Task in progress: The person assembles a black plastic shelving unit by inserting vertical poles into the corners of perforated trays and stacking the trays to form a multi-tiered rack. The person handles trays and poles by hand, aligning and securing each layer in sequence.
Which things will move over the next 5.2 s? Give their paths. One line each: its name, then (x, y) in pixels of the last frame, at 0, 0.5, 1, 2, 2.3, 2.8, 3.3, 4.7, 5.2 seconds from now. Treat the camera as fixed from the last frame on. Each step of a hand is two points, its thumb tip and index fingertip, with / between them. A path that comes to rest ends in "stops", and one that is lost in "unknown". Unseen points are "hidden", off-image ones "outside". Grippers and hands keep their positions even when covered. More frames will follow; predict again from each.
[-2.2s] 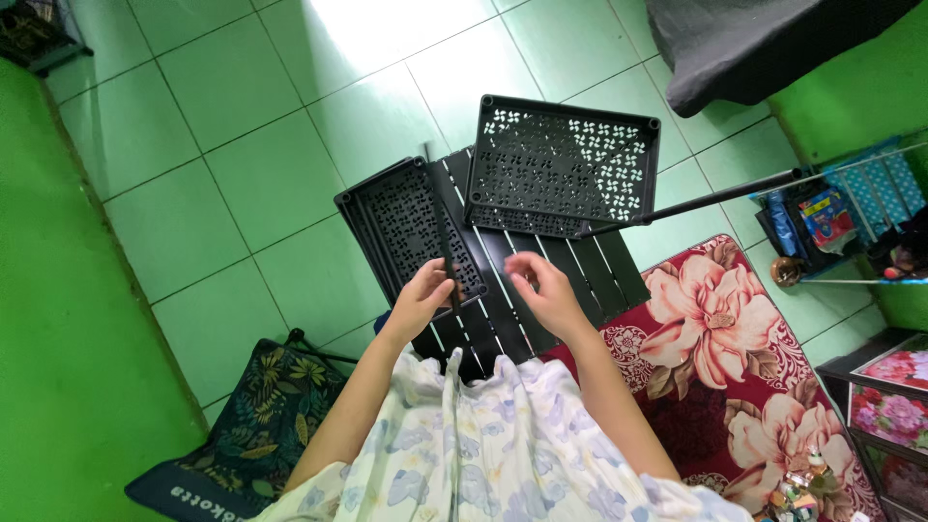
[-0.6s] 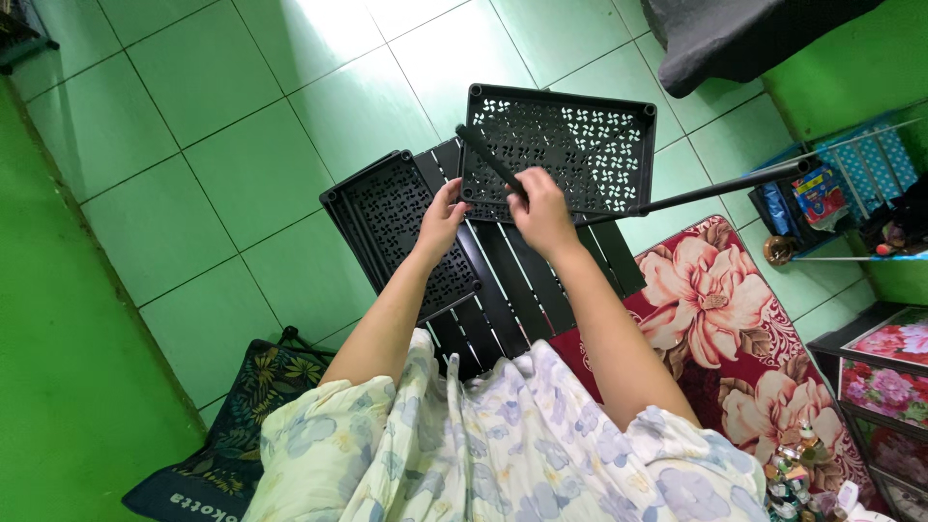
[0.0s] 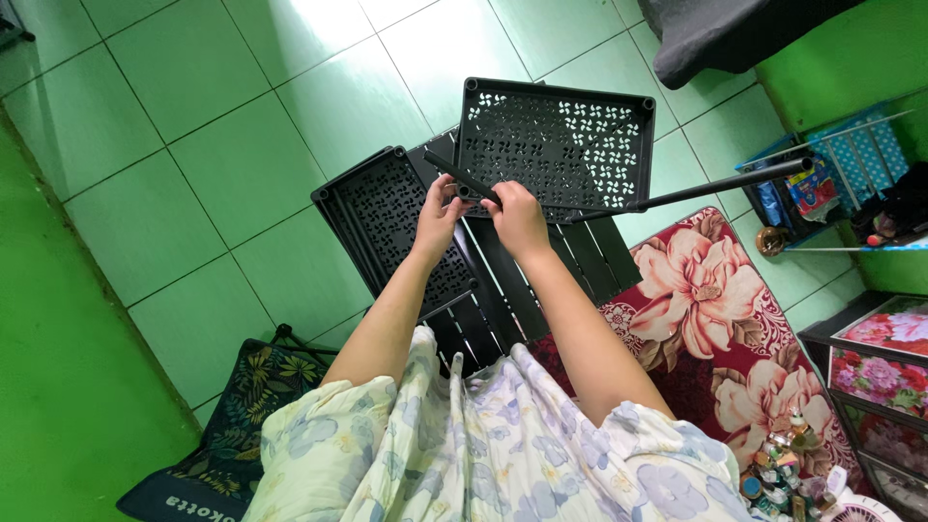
black perforated rack assembly: (555, 146) (557, 148) (558, 147) (556, 151) (559, 151) (536, 165) (539, 162) (553, 137) (553, 139)
black pole: (465, 178) (464, 179) (465, 179) (463, 181) (514, 144) (603, 94) (600, 103) (473, 150) (468, 157)
left hand: (459, 198)/(455, 174) (458, 200)/(457, 180) (462, 203)/(455, 181) (453, 188)/(465, 194) (458, 182)/(447, 167) (475, 155)/(453, 105) (474, 157)/(458, 104) (461, 186)/(465, 162) (466, 185)/(456, 161)
right hand: (484, 201)/(494, 193) (484, 203)/(496, 197) (485, 203)/(497, 199) (484, 204)/(495, 199) (533, 181)/(537, 165) (603, 144)/(638, 115) (602, 152)/(634, 123) (465, 159)/(466, 147) (480, 201)/(505, 153)

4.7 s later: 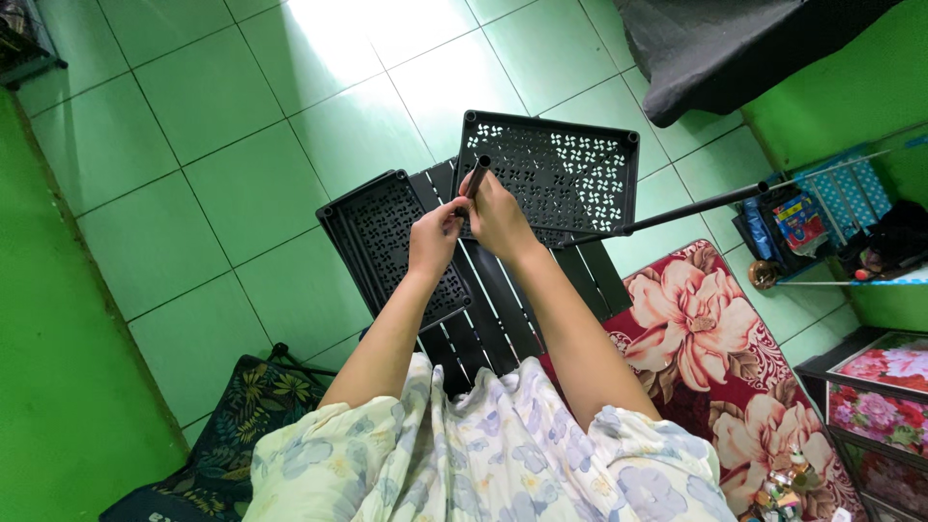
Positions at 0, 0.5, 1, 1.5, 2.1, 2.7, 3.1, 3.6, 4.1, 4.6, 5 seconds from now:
black perforated rack assembly: (548, 174) (548, 177) (541, 178) (545, 178) (542, 182) (529, 184) (529, 184) (529, 184) (526, 183) (527, 185) (553, 149)
black pole: (473, 188) (468, 195) (458, 195) (460, 198) (456, 201) (441, 201) (441, 201) (441, 201) (439, 197) (442, 198) (473, 162)
black pole: hidden hidden hidden hidden hidden (347, 259) (390, 288) (523, 211) (502, 204) (502, 207) (527, 229)
left hand: (460, 220)/(464, 198) (466, 220)/(456, 198) (464, 208)/(458, 203) (461, 211)/(459, 206) (464, 231)/(451, 199) (388, 299)/(360, 278) (403, 289)/(377, 271) (441, 247)/(420, 214) (442, 214)/(437, 202) (445, 215)/(439, 203) (455, 226)/(443, 190)
right hand: (465, 197)/(465, 186) (479, 235)/(502, 189) (501, 236)/(512, 208) (505, 235)/(513, 208) (509, 240)/(511, 211) (487, 293)/(493, 268) (463, 300)/(462, 274) (520, 246)/(529, 240) (509, 238)/(522, 235) (510, 239)/(522, 237) (524, 262)/(535, 257)

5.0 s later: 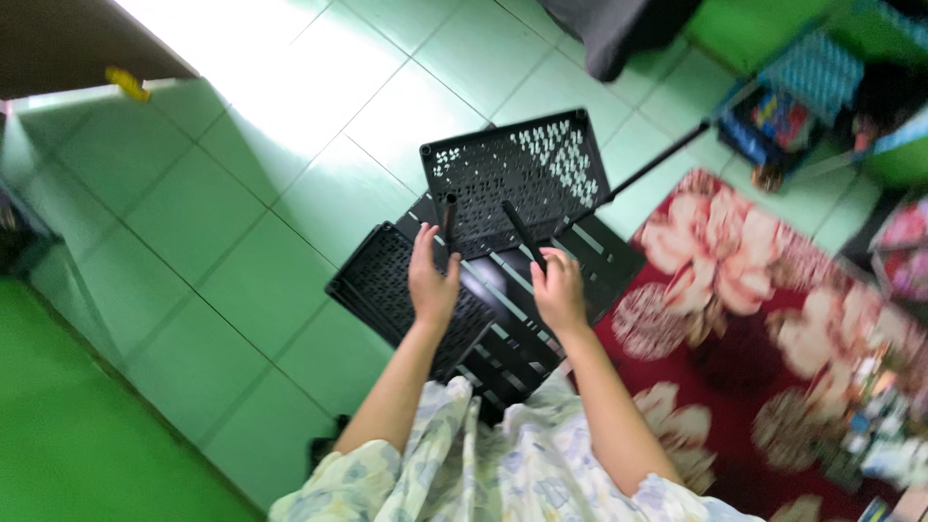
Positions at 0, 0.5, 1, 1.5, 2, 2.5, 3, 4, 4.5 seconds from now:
black perforated rack assembly: (513, 177) (513, 177) (513, 177) (513, 177) (513, 177) (513, 177) (517, 150) (486, 120) (495, 136)
black pole: (523, 235) (509, 336) (487, 315) (188, 163) (209, 109) outside outside outside (351, 19)
left hand: (456, 256)/(433, 228) (436, 287)/(412, 251) (405, 285)/(391, 249) (256, 202)/(250, 168) (294, 173)/(304, 145) (360, 145)/(371, 106) (403, 135)/(420, 109) (394, 107)/(407, 82) (407, 111)/(405, 105)
right hand: (531, 266)/(540, 258) (517, 330)/(519, 319) (501, 305)/(503, 304) (318, 217)/(325, 215) (336, 188)/(344, 183) (407, 75)/(411, 77) (398, 82)/(404, 80) (383, 83)/(415, 79) (405, 160)/(434, 157)

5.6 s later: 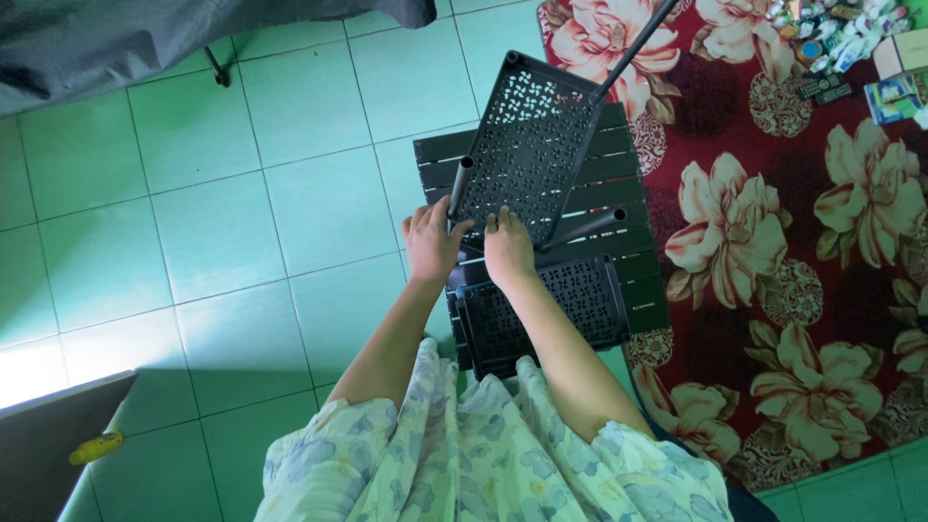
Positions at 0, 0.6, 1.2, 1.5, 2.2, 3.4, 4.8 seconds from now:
black pole: (458, 191) (462, 196) (442, 171) stops
black pole: hidden hidden hidden hidden hidden (346, 99) (553, 23)
left hand: (470, 220)/(447, 198) (457, 209)/(451, 205) (437, 237)/(416, 200) (389, 273)/(353, 243) (281, 294)/(260, 262) (261, 97)/(268, 65) (521, 48)/(538, 57)
right hand: (495, 236)/(496, 214) (495, 234)/(496, 213) (496, 267)/(491, 242) (512, 322)/(511, 302) (527, 329)/(527, 322) (351, 88)/(361, 93) (556, 21)/(560, 27)

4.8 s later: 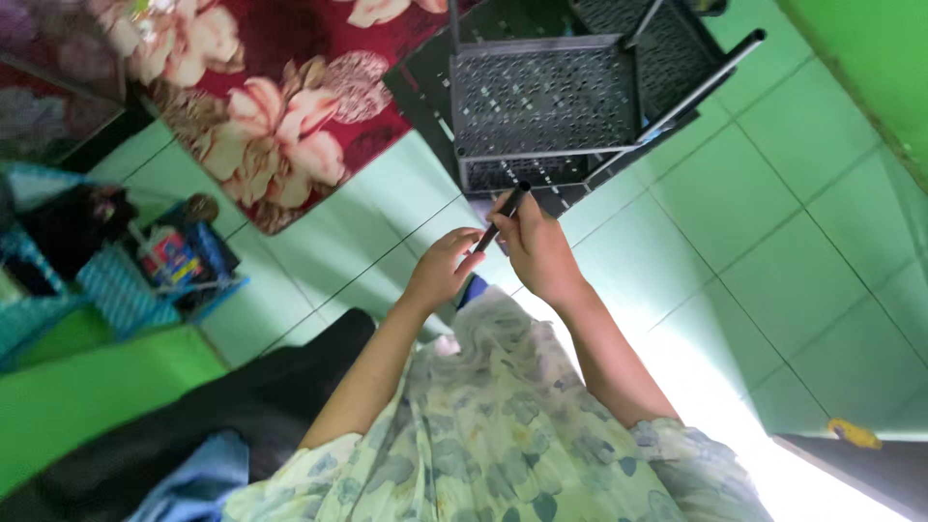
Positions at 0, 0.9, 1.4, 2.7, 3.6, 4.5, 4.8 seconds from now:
black pole: (499, 220) (621, 83) (622, 135) (556, 139) (579, 111) (572, 144) (576, 150)
left hand: (484, 256)/(483, 234) (502, 110)/(513, 92) (522, 50)/(528, 26) (529, 93)/(549, 93) (536, 98)/(544, 92) (536, 100)/(546, 96) (523, 97)/(554, 92)
right hand: (497, 218)/(501, 211) (580, 135)/(582, 133) (597, 168)/(600, 167) (556, 184)/(561, 190) (557, 163)/(570, 169) (549, 187)/(555, 180) (543, 182)/(563, 193)

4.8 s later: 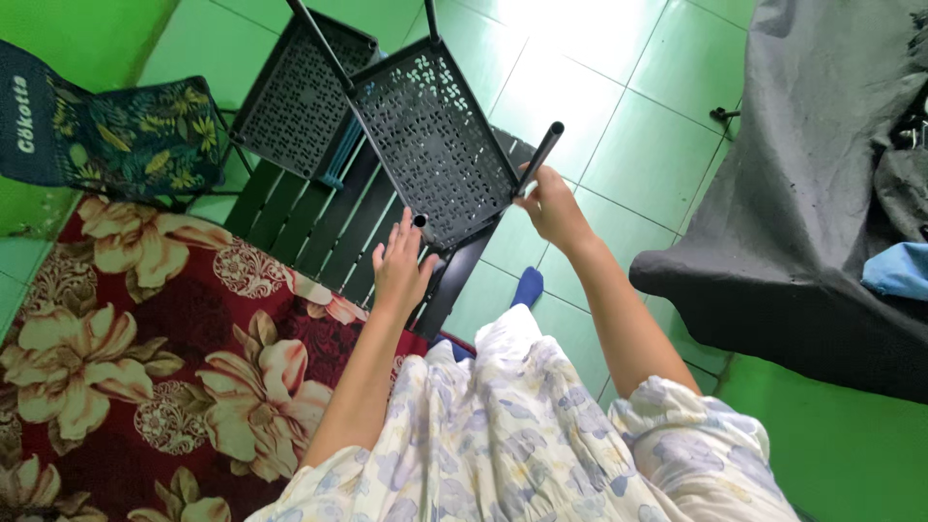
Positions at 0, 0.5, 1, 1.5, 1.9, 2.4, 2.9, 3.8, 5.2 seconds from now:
black perforated tray: (302, 96) (302, 96) (302, 96) (285, 85) (255, 83) (115, 115) outside outside outside
left hand: (434, 259)/(420, 231) (425, 306)/(391, 262) (325, 189)/(301, 182) (312, 167)/(298, 170) (298, 163)/(297, 157) (129, 164)/(128, 163) (124, 188)/(160, 173) outside outside
right hand: (519, 200)/(526, 175) (521, 282)/(543, 263) (518, 286)/(548, 273) (431, 350)/(450, 343) (422, 376)/(442, 370) (397, 314)/(413, 298) (219, 329)/(241, 280) (323, 193)/(293, 179) (395, 175)/(383, 168)

